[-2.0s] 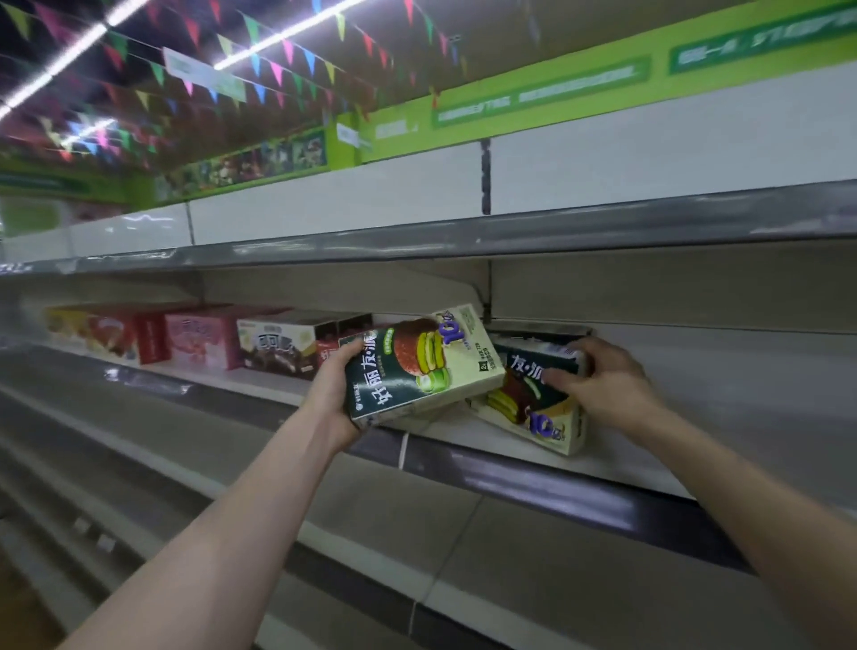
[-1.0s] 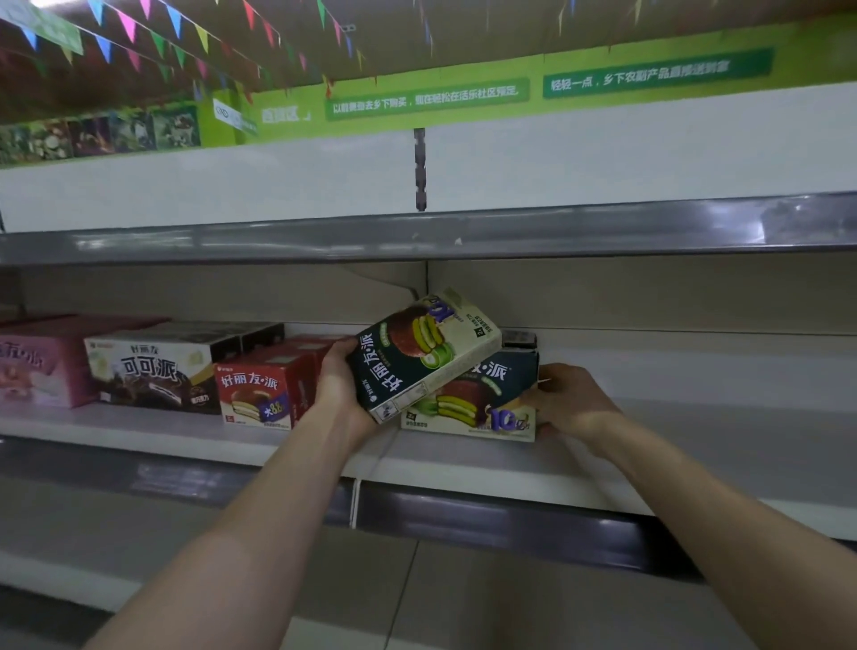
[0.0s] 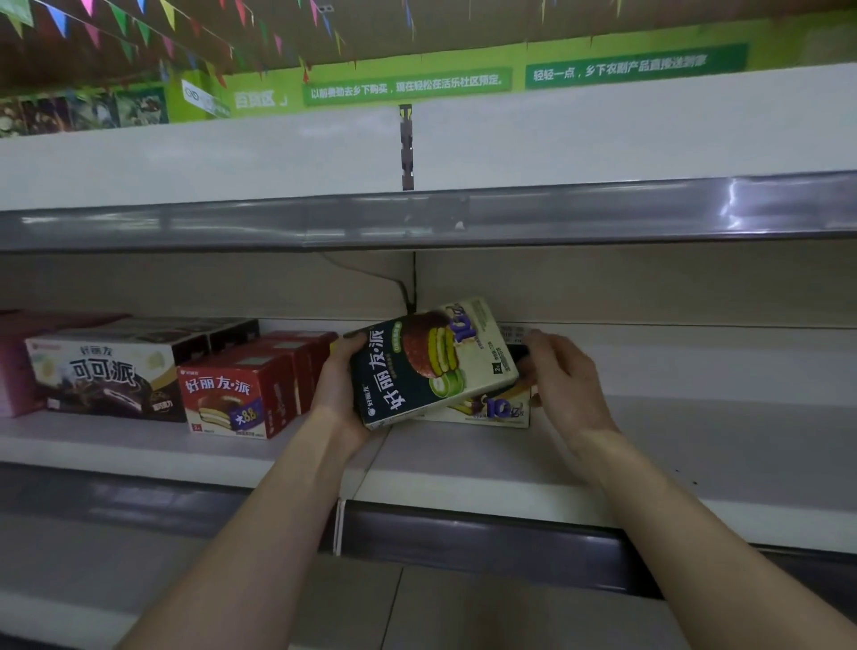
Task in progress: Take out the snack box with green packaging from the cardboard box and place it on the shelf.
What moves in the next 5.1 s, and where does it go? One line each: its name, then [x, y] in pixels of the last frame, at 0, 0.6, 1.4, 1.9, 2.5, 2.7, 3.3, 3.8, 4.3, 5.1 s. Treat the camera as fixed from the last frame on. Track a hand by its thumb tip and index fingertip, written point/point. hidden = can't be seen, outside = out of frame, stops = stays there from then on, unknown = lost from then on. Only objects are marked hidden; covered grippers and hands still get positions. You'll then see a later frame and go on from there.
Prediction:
green Orion pie box: [434, 362] [447, 406] [445, 376] [435, 388] [455, 395] [456, 396] [459, 389] [463, 389] [453, 395] [405, 476]
left hand: [370, 334]/[396, 340] [408, 399]/[412, 404] [358, 316]/[426, 346] [421, 364]/[432, 361] [415, 407]/[410, 383] [420, 400]/[397, 371] [421, 407]/[371, 343] [449, 416]/[432, 330] [420, 409]/[397, 352] outside
right hand: [531, 333]/[518, 342] [483, 411]/[487, 348] [500, 362]/[485, 379] [486, 358]/[455, 386] [506, 369]/[505, 354] [504, 389]/[510, 361] [497, 414]/[523, 367] [488, 406]/[480, 370] [480, 421]/[456, 380] outside

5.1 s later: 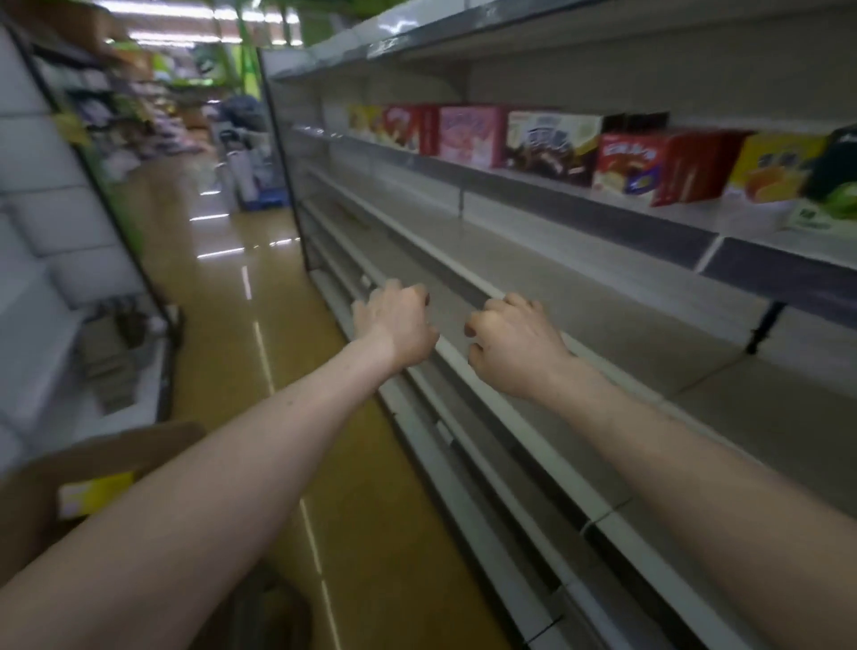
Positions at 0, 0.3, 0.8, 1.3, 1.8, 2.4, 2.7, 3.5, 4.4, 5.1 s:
green Orion pie box: hidden hidden [154, 553] [154, 553] [154, 553] [129, 542] [137, 544] [108, 480] [433, 247] outside
green Orion pie box: hidden hidden [122, 590] [122, 590] [122, 590] [122, 590] [122, 590] [47, 548] [354, 324] [744, 251]
left hand: [433, 320]/[423, 298] [280, 406]/[265, 385] [64, 533]/[58, 515] [50, 598]/[48, 578] [90, 590]/[99, 547] [78, 548]/[82, 540] [77, 558]/[60, 533] [55, 512]/[44, 495] [317, 258]/[331, 260] [720, 155]/[722, 178]
right hand: [473, 336]/[467, 321] [285, 408]/[287, 398] [92, 524]/[101, 523] [78, 578]/[85, 565] [105, 585]/[106, 564] [121, 552]/[121, 509] [145, 526]/[146, 513] [98, 476]/[110, 453] [428, 208]/[439, 204] outside

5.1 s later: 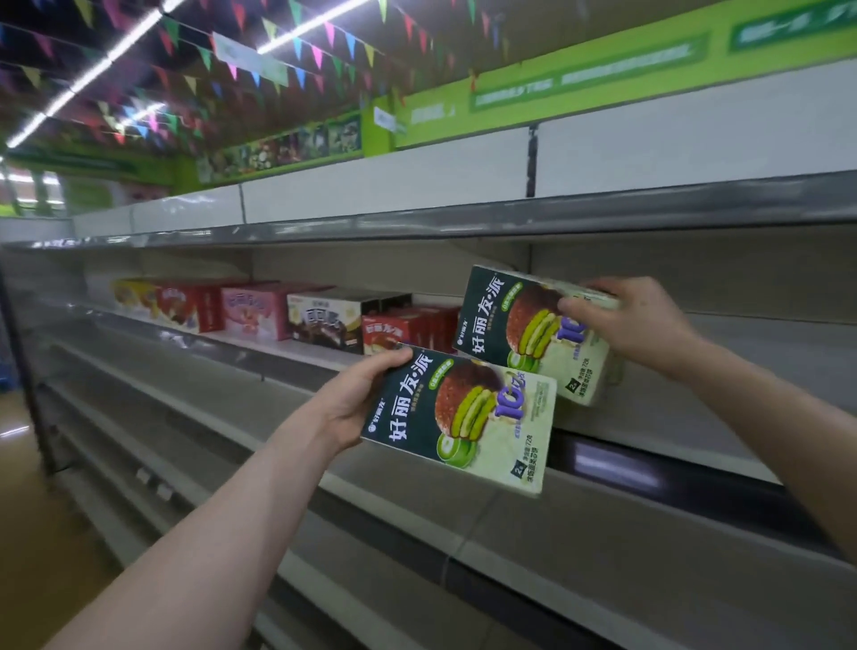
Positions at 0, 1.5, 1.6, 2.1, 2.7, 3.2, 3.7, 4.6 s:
green Orion pie box: [536, 334] [540, 312] [534, 310] [534, 322] [544, 321] [512, 312] [519, 285] [514, 330]
green Orion pie box: [459, 418] [549, 403] [541, 386] [539, 411] [545, 408] [541, 391] [535, 415] [549, 409]
left hand: [417, 359]/[427, 371] [505, 360]/[513, 369] [504, 350]/[509, 372] [496, 310]/[500, 348] [507, 318]/[531, 361] [511, 339]/[521, 367] [513, 359]/[523, 377] [518, 366]/[514, 359]
right hand: [559, 300]/[564, 297] [615, 326]/[618, 305] [620, 335]/[612, 310] [636, 353]/[615, 322] [632, 320]/[632, 332] [587, 296]/[574, 340] [580, 296]/[583, 297] [588, 337]/[597, 317]

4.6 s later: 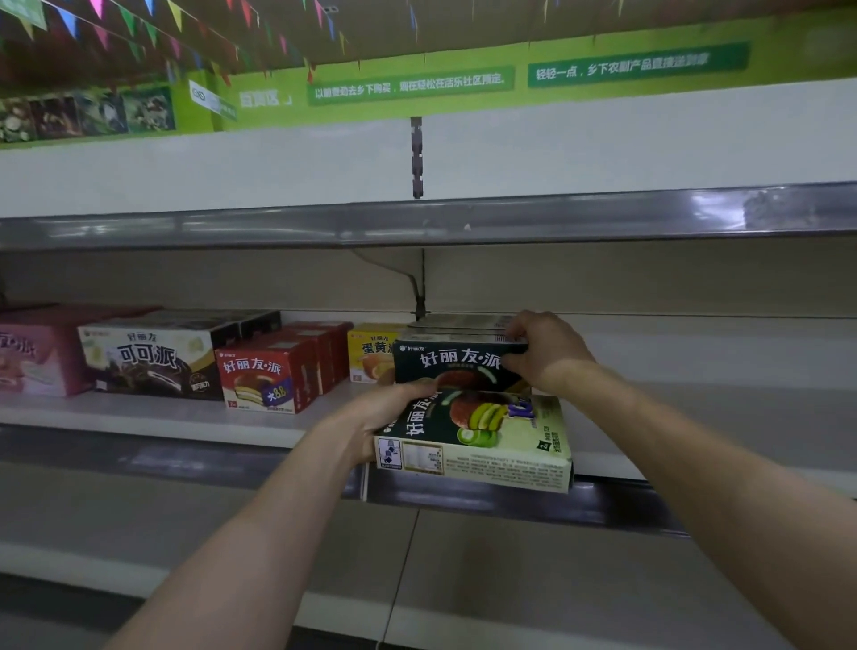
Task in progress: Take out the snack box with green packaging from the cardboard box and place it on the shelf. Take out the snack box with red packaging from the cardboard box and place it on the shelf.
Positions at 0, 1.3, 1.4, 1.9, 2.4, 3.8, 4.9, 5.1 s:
green Orion pie box: [462, 369] [500, 428] [500, 428] [500, 428] hidden hidden hidden hidden
green Orion pie box: [474, 437] [476, 363] [473, 356] [462, 342] [460, 387] [462, 387] [476, 417] [476, 417]
left hand: [438, 395]/[430, 386] [394, 331]/[424, 372] [422, 357]/[425, 375] [429, 348]/[439, 345] [422, 395]/[400, 379] [435, 403]/[405, 326] [180, 604]/[168, 566] outside
right hand: [506, 352]/[509, 329] [529, 376]/[526, 373] [528, 356]/[526, 379] [492, 327]/[489, 347] [508, 376]/[503, 353] [504, 409]/[511, 332] [255, 626]/[236, 609] outside

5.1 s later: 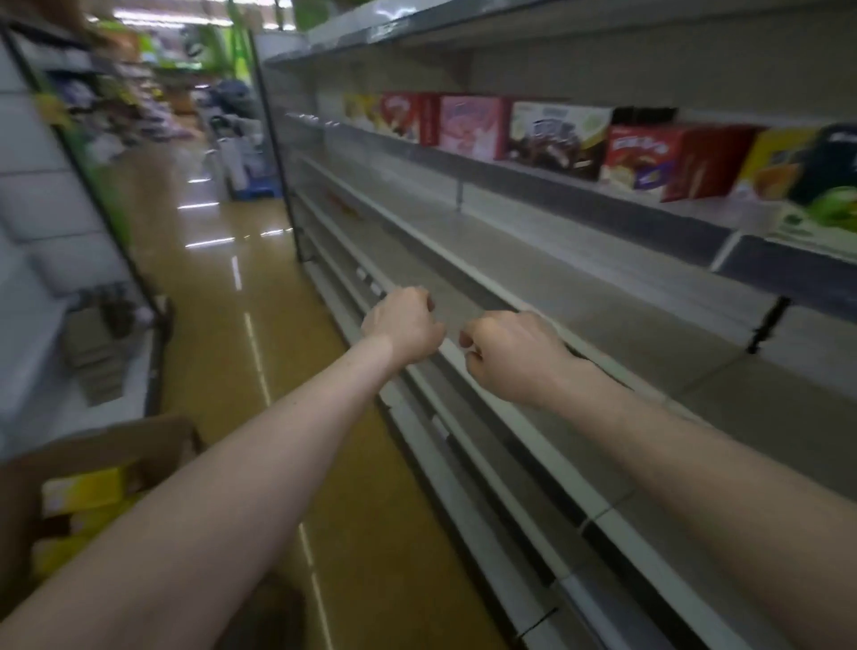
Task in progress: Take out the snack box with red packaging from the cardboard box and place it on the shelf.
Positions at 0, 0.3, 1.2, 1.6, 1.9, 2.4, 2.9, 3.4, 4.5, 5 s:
red Orion pie box: hidden hidden outside outside outside [52, 623] [64, 643] [68, 618] hidden hidden
left hand: [435, 322]/[433, 309] [268, 409]/[257, 396] outside [33, 641]/[1, 640] [68, 630]/[59, 601] [55, 594]/[46, 626] [25, 632]/[37, 646] outside outside outside
right hand: [474, 339]/[466, 337] [277, 428]/[283, 423] outside outside/[82, 619] outside/[93, 614] [91, 597]/[96, 575] outside/[76, 621] [90, 644]/[83, 594] [15, 610]/[56, 572] [19, 594]/[54, 506]

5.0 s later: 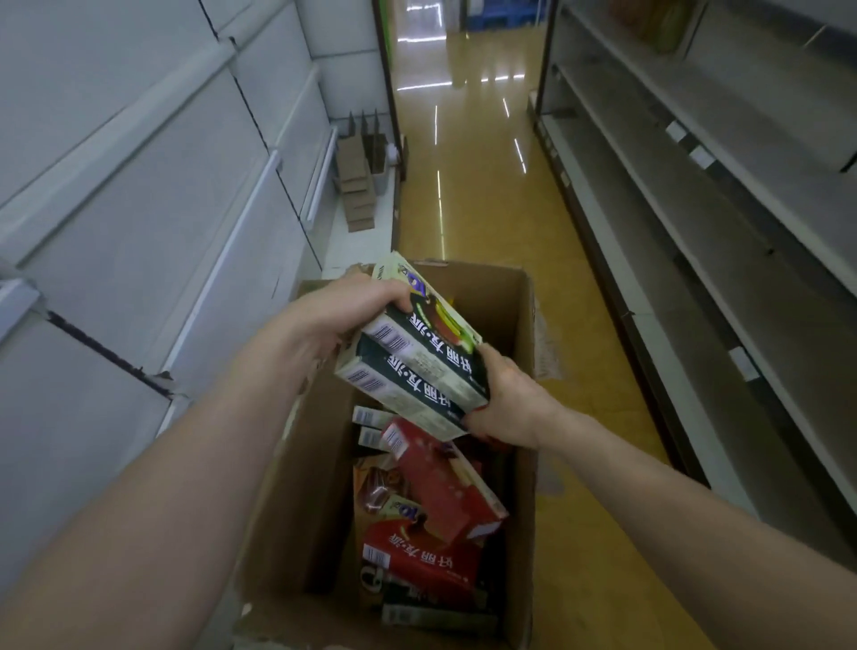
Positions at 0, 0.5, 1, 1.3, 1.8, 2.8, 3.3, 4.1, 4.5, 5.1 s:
green Orion pie box: [402, 390] [511, 324] outside outside hidden hidden hidden hidden hidden hidden
green Orion pie box: [426, 331] [512, 273] [747, 140] outside hidden hidden hidden hidden hidden hidden
left hand: [411, 305]/[399, 309] [466, 259]/[473, 280] [677, 151]/[697, 159] outside unknown
right hand: [462, 417]/[471, 337] [548, 358]/[563, 247] outside outside unknown

